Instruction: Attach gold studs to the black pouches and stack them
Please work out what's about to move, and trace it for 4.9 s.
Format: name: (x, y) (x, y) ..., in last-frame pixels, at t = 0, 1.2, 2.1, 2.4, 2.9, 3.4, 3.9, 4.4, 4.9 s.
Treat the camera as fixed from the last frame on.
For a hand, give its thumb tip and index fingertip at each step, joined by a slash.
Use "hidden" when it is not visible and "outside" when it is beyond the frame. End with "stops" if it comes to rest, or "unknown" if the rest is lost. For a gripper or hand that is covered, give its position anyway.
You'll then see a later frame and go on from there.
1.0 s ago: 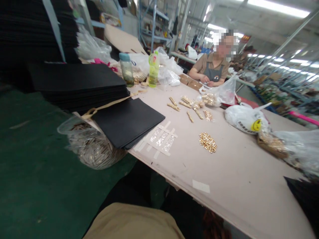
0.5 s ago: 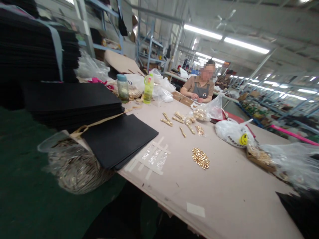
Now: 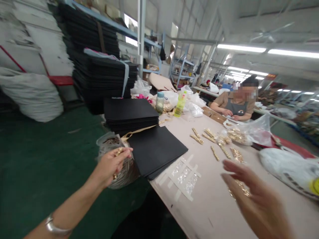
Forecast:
black pouch: (157, 149) (157, 148) (181, 174) (185, 182) stops
handful of gold studs: (118, 157) (123, 172) (138, 184) (164, 188) (179, 204) (183, 208) (180, 211) (181, 213) (182, 215)
left hand: (133, 150)/(132, 150) (132, 164)/(135, 165) (144, 170)/(151, 176) (165, 188)/(173, 194) (179, 209)/(183, 213) (183, 215)/(186, 220) (171, 215)/(174, 215) (173, 215)/(176, 215) (180, 219)/(178, 220)
right hand: (227, 178)/(228, 166) (151, 160)/(150, 163) (199, 203)/(194, 200) (206, 218)/(199, 207) (187, 214)/(180, 203) (192, 217)/(188, 204) (187, 215)/(179, 207) (188, 214)/(179, 206) (190, 217)/(179, 207)

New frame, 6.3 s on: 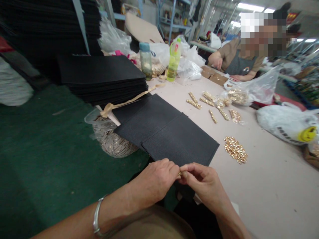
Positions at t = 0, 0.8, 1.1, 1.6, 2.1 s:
black pouch: (180, 146) (180, 146) (178, 153) (180, 157) (179, 157)
handful of gold studs: (179, 175) (146, 166) (147, 170) (157, 160) hidden
gold stud: hidden (184, 159) (178, 148) (179, 150) (174, 154)
left hand: (173, 176)/(173, 181) (162, 166)/(159, 166) (160, 167)/(157, 164) (171, 161)/(169, 161) (169, 162)/(168, 165)
right hand: (182, 174)/(177, 173) (185, 159)/(184, 156) (179, 148)/(178, 147) (179, 151)/(179, 152) (175, 156)/(174, 156)

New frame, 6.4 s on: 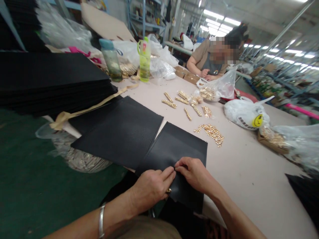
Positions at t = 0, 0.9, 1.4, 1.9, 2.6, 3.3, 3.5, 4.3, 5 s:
black pouch: (173, 161) (173, 161) (197, 173) (255, 199) (255, 194) stops
black pouch: (120, 131) (120, 131) (120, 131) (120, 131) (120, 131) (120, 143) (139, 165) (158, 191) (162, 194)
handful of gold studs: (168, 191) (167, 188) (174, 186) (184, 184) (143, 185) (81, 161) (89, 169) hidden hidden
gold stud: (174, 168) (187, 180) (194, 186) (268, 210) hidden hidden hidden hidden (264, 209)
gold stud: hidden hidden hidden hidden (157, 174) (135, 141) (146, 146) (152, 179) (149, 180)
right hand: (179, 167)/(175, 170) (176, 168)/(175, 161) (214, 215)/(205, 205) (280, 215)/(259, 191) (155, 176)/(149, 178) (130, 141)/(129, 142) (143, 147)/(141, 148) (152, 179)/(149, 182) (151, 181)/(149, 184)

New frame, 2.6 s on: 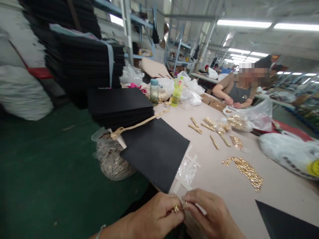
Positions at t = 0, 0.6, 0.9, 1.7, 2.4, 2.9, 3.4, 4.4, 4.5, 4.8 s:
black pouch: (157, 151) (156, 159) (170, 186) (187, 223) (191, 228) (187, 187) (198, 182) (200, 189) stops
handful of gold studs: (175, 209) (128, 168) (134, 176) hidden hidden hidden (195, 208) hidden hidden hidden
gold stud: (184, 202) (164, 159) (173, 167) (176, 206) (174, 206) hidden hidden hidden (203, 196) (203, 196)
left hand: (183, 217)/(181, 225) (140, 162)/(132, 172) (148, 176)/(146, 176) (168, 194)/(170, 198) (170, 198)/(166, 209) unknown
right hand: (189, 203)/(183, 203) (163, 159)/(161, 160) (174, 168)/(171, 168) (180, 205)/(178, 208) (180, 208)/(177, 210) (192, 183)/(195, 182) (222, 185)/(221, 180) (261, 189)/(259, 186) (262, 191)/(260, 187) (254, 193)/(247, 190)

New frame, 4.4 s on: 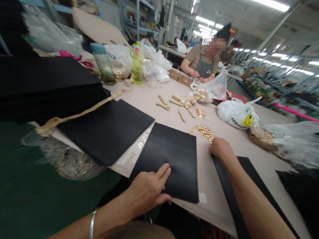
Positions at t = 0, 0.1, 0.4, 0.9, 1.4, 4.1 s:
black pouch: (168, 161) (168, 161) (168, 161) (168, 161) (168, 161) (273, 192)
gold stud: hidden (169, 166) (169, 166) (169, 166) (169, 167) (272, 198)
left hand: (167, 199)/(170, 171) (168, 199)/(170, 171) (168, 198)/(170, 171) (168, 199)/(169, 172) (168, 199)/(170, 173) (177, 198)/(174, 195)
right hand: (214, 146)/(214, 145) (215, 148)/(214, 145) (209, 151)/(205, 150) (170, 167)/(170, 167) (171, 166)/(170, 169) (239, 171)/(237, 167)

